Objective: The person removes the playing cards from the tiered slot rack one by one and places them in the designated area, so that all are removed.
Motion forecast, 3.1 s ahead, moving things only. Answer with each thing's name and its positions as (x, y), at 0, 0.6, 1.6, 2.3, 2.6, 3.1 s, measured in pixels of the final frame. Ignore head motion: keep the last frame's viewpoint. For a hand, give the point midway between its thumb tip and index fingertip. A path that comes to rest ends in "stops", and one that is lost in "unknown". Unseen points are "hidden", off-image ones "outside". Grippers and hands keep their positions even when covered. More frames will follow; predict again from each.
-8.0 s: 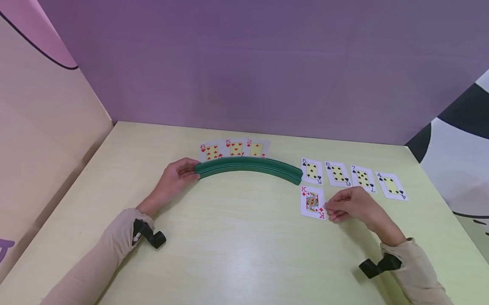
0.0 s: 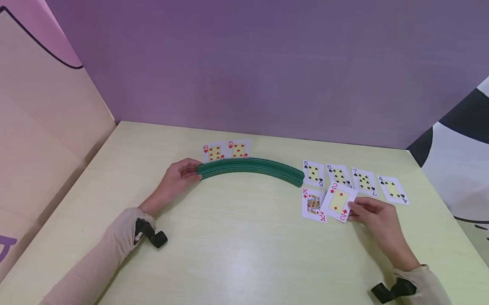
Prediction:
two of diamonds playing card: (339, 202) (343, 206) (344, 211) (339, 211) stops
right hand: (354, 201) (359, 203) (359, 210) (360, 205) (357, 193) (342, 167)

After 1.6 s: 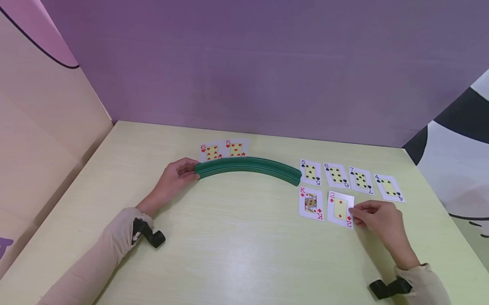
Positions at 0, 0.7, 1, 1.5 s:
right hand: (356, 208) (356, 203) (354, 192) (338, 166)

